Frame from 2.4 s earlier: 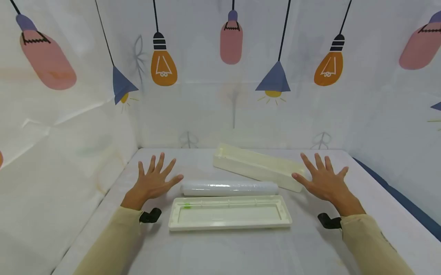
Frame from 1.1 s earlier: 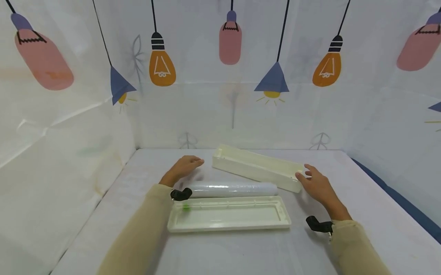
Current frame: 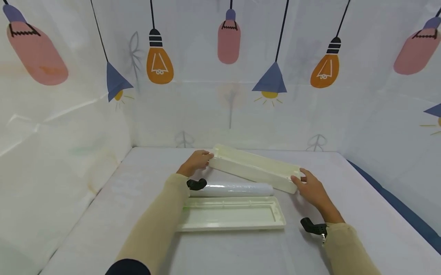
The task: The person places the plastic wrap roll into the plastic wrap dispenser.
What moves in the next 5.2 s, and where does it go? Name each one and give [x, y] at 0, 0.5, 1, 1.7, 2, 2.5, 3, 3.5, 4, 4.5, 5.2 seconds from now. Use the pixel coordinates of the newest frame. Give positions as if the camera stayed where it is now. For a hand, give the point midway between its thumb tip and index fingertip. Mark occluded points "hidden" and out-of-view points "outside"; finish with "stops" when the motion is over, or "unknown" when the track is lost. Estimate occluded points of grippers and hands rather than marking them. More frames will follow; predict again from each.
cream plastic wrap dispenser box: [255, 169] [255, 168] [256, 168] [253, 165] [251, 164] [248, 164] [246, 163] [241, 163] [235, 163] [232, 164] [227, 168]
left hand: [211, 155] [213, 152] [214, 153] [213, 150] [211, 150] [207, 152] [203, 153] [198, 154] [192, 155] [187, 159] [182, 163]
right hand: [300, 174] [300, 174] [298, 175] [296, 171] [295, 171] [292, 169] [290, 167] [285, 164] [280, 163] [276, 163] [271, 165]

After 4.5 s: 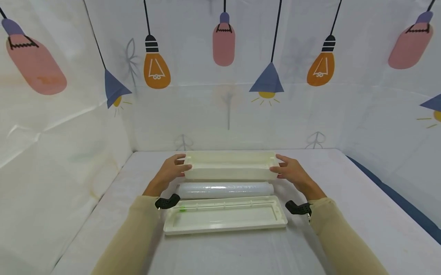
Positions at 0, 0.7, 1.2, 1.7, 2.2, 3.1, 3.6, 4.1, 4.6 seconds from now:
cream plastic wrap dispenser box: [231, 165] [226, 169] stops
left hand: [187, 161] [182, 166] [180, 169] [178, 172] [174, 179] [176, 190] stops
right hand: [275, 163] [271, 165] [271, 169] [276, 172] [277, 181] [272, 189] stops

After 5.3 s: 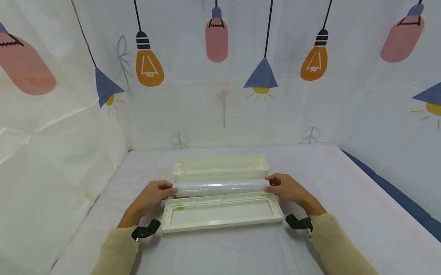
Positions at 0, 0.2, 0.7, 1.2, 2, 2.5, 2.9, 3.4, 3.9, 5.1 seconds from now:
plastic wrap roll: [221, 188] [221, 187] [222, 183] [220, 178] [222, 163] [221, 157] [220, 155] [220, 155] [220, 157] [219, 162]
left hand: [175, 192] [175, 190] [174, 186] [171, 179] [173, 161] [175, 153] [175, 152] [175, 156] stops
right hand: [265, 186] [266, 184] [269, 180] [270, 175] [270, 161] [267, 154] [265, 153] [264, 153] [263, 155] [261, 156]

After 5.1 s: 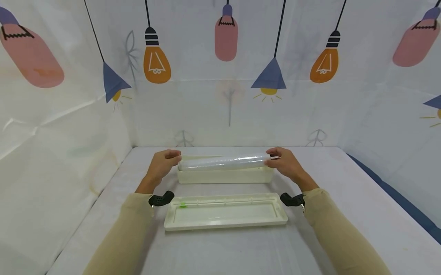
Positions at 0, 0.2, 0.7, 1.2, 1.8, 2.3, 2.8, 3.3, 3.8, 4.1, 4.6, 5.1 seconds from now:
left hand: [179, 155] [181, 159] [183, 162] [182, 163] [182, 164] [182, 164] [177, 168] [175, 175] [175, 180] [175, 186] [176, 194] [176, 200]
right hand: [267, 158] [267, 158] [267, 159] [267, 160] [269, 159] [270, 158] [276, 162] [279, 168] [280, 178] [280, 185] [279, 193] [278, 199]

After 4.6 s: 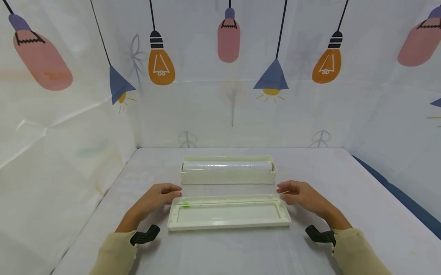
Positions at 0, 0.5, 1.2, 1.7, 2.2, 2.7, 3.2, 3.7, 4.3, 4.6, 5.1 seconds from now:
cream dispenser lid: [229, 212] [229, 212] [229, 209] [229, 205] [229, 201] [229, 199] [230, 193] [232, 191] [232, 187] [232, 186] [233, 183]
left hand: [180, 193] [180, 200] [180, 197] [180, 192] [179, 187] [178, 182] [177, 182] [179, 183] [179, 181] stops
right hand: [282, 193] [281, 199] [281, 199] [280, 196] [281, 193] [282, 190] [285, 186] [287, 182] [288, 179] [291, 177] [291, 175]

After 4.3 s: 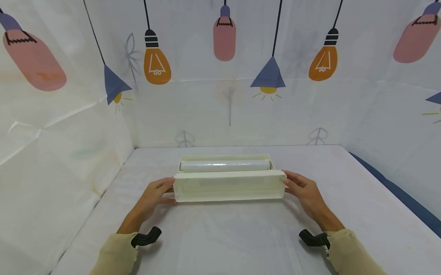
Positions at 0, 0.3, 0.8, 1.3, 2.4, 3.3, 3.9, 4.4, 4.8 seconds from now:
cream dispenser lid: [229, 186] [230, 185] [230, 182] [231, 180] [232, 166] [232, 158] stops
left hand: [176, 181] [176, 180] [175, 178] [175, 177] [175, 163] [176, 155] [178, 155] [180, 155] [182, 161]
right hand: [286, 177] [288, 175] [289, 173] [289, 173] [293, 161] [291, 152] [288, 152] [285, 154] [277, 160]

